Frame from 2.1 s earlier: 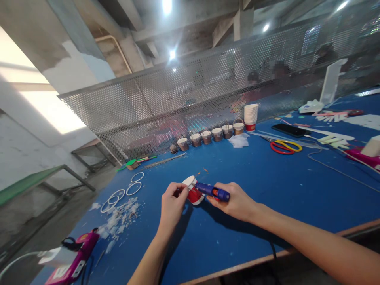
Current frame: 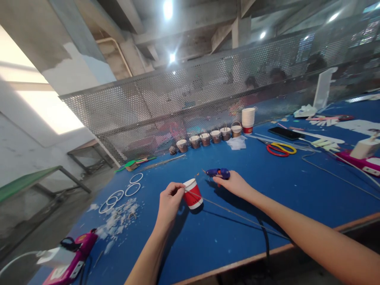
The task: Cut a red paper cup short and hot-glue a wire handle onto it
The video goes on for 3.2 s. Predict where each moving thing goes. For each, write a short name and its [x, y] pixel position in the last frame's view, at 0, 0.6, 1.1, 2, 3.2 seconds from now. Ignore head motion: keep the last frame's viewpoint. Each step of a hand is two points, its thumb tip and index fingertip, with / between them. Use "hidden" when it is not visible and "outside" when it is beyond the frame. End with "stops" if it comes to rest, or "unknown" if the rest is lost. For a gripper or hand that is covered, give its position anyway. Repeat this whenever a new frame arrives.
red paper cup: [192, 195] [191, 189] [199, 195] [200, 196] [194, 189]
long thin twine: [233, 213] [204, 197] [199, 191] stops
left hand: [183, 190]/[185, 191] [187, 190]/[189, 191] [192, 193]/[197, 195] [194, 194]/[197, 198] [193, 194]/[195, 198]
right hand: [213, 179]/[219, 187] [199, 197]/[200, 193] [205, 191]/[204, 194] [206, 191]/[206, 194] [203, 197]/[198, 191]

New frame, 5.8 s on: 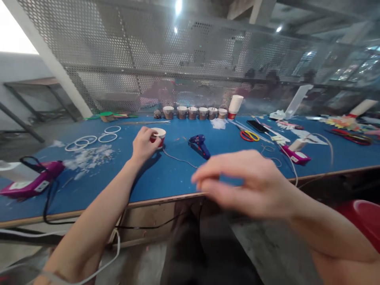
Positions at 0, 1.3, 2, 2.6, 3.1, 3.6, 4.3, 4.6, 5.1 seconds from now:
red paper cup: [159, 138] [169, 143] [176, 147] [177, 148] [177, 148] [178, 148] stops
blue hot glue gun: [198, 144] [203, 140] [197, 149] [197, 150] [195, 152] [195, 153] [196, 152] stops
long thin twine: [184, 162] [200, 171] [203, 172] [204, 173] [204, 173] [206, 175] stops
left hand: [157, 139]/[158, 137] [163, 140]/[164, 143] [170, 143]/[172, 147] [172, 144]/[174, 148] stops

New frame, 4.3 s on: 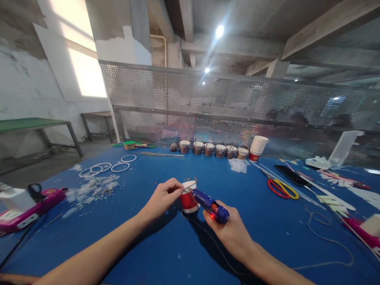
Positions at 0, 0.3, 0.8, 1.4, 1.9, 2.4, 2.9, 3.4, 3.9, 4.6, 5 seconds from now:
red paper cup: [189, 197] [189, 198] [190, 198] [189, 197] [189, 198] [190, 198] [186, 194] [186, 187] [188, 184] [196, 202] [195, 205]
blue hot glue gun: [211, 206] [211, 208] [214, 207] [218, 203] [217, 204] [216, 205] [228, 179] [223, 187] stops
long thin twine: [226, 258] [225, 256] [226, 258] [227, 259] [227, 260] [228, 261] [237, 268] [238, 278] [239, 271] [245, 271] [245, 273]
left hand: [182, 190]/[183, 197] [183, 191]/[183, 197] [181, 192]/[181, 197] [180, 192]/[181, 196] [179, 194]/[180, 196] [179, 195]/[180, 196] [179, 189]/[178, 193] [181, 188]/[182, 194] [184, 194]/[189, 196] [188, 199]/[192, 203] [190, 198]/[192, 204]
right hand: [207, 210]/[213, 220] [206, 211]/[212, 221] [208, 210]/[216, 221] [210, 207]/[220, 219] [210, 209]/[219, 220] [208, 210]/[216, 221] [220, 183]/[220, 192] [221, 191]/[224, 187] [194, 203]/[201, 202] [202, 198]/[200, 201] [202, 197]/[202, 200]

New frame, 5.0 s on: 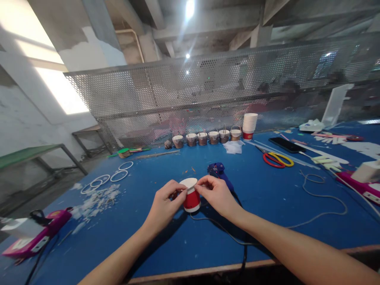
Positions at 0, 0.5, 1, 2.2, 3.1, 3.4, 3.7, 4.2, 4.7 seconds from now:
red paper cup: [191, 196] [191, 200] [192, 190] [193, 197] [191, 183] [196, 171] [198, 167] [197, 172] [197, 173]
blue hot glue gun: [218, 172] [218, 172] [218, 172] [218, 172] [218, 172] [218, 173] [217, 169] [220, 179] [217, 187]
long thin twine: [243, 244] [244, 244] [245, 244] [246, 244] [257, 242] [256, 242] [259, 238] [258, 244] [255, 243]
left hand: [185, 190]/[187, 196] [183, 190]/[184, 199] [188, 193]/[192, 194] [186, 191]/[187, 196] [186, 182]/[187, 184] [191, 171]/[190, 172] [193, 168]/[192, 169] [193, 175]/[193, 177] [194, 177]/[195, 179]
right hand: [196, 187]/[196, 189] [195, 188]/[193, 185] [195, 193]/[190, 194] [197, 188]/[198, 193] [218, 166]/[215, 165] [214, 180]/[218, 176] [217, 176]/[214, 174] [215, 182]/[219, 189] [213, 190]/[218, 195]

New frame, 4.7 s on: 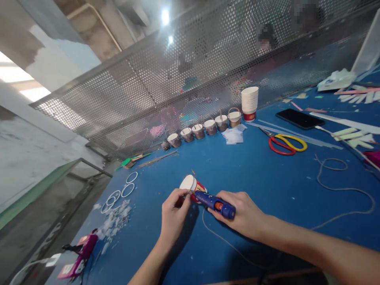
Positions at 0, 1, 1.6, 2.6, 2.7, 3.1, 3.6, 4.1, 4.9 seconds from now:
red paper cup: [193, 188] [196, 192] [196, 194] [195, 196] [195, 196] [194, 194] [192, 191] [195, 198] [198, 205]
blue hot glue gun: [215, 204] [216, 206] [221, 196] [225, 182] [226, 175] [230, 175] stops
long thin twine: [258, 265] [261, 266] [264, 266] [268, 267] [269, 268] [271, 266] stops
left hand: [190, 195]/[192, 195] [188, 195]/[188, 197] [186, 196]/[189, 197] [184, 197]/[185, 198] [183, 196]/[185, 198] [184, 195]/[186, 199] [187, 197]/[190, 201] [189, 199]/[192, 202] [190, 201]/[194, 204]
right hand: [211, 208]/[218, 210] [213, 210]/[219, 210] [215, 201]/[224, 205] [219, 187]/[224, 194] [220, 180]/[224, 186] [227, 169]/[230, 158] [194, 197]/[199, 199] [198, 195]/[202, 200] [204, 193]/[207, 201]

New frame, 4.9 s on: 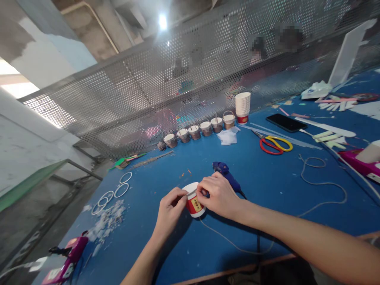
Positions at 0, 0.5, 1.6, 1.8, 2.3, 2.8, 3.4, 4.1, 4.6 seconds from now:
red paper cup: [194, 201] [194, 202] [195, 205] [196, 207] [196, 199] [194, 193] [199, 198] [188, 202] [191, 211]
long thin twine: [263, 253] [263, 253] [263, 254] [263, 254] [263, 253] [264, 253] [264, 258] [260, 259] [259, 262]
left hand: [187, 197]/[190, 200] [185, 198]/[189, 202] [186, 197]/[187, 202] [189, 194]/[186, 206] [181, 187]/[191, 197] [192, 205]/[199, 204] [186, 209]/[193, 202] [186, 211]/[191, 205] [181, 220]/[187, 215]
right hand: [200, 189]/[203, 197] [201, 191]/[202, 195] [199, 194]/[195, 195] [199, 196]/[194, 198] [200, 188]/[197, 190] [196, 191]/[199, 199] [224, 159]/[226, 168] [191, 197]/[193, 205] [206, 176]/[206, 181]

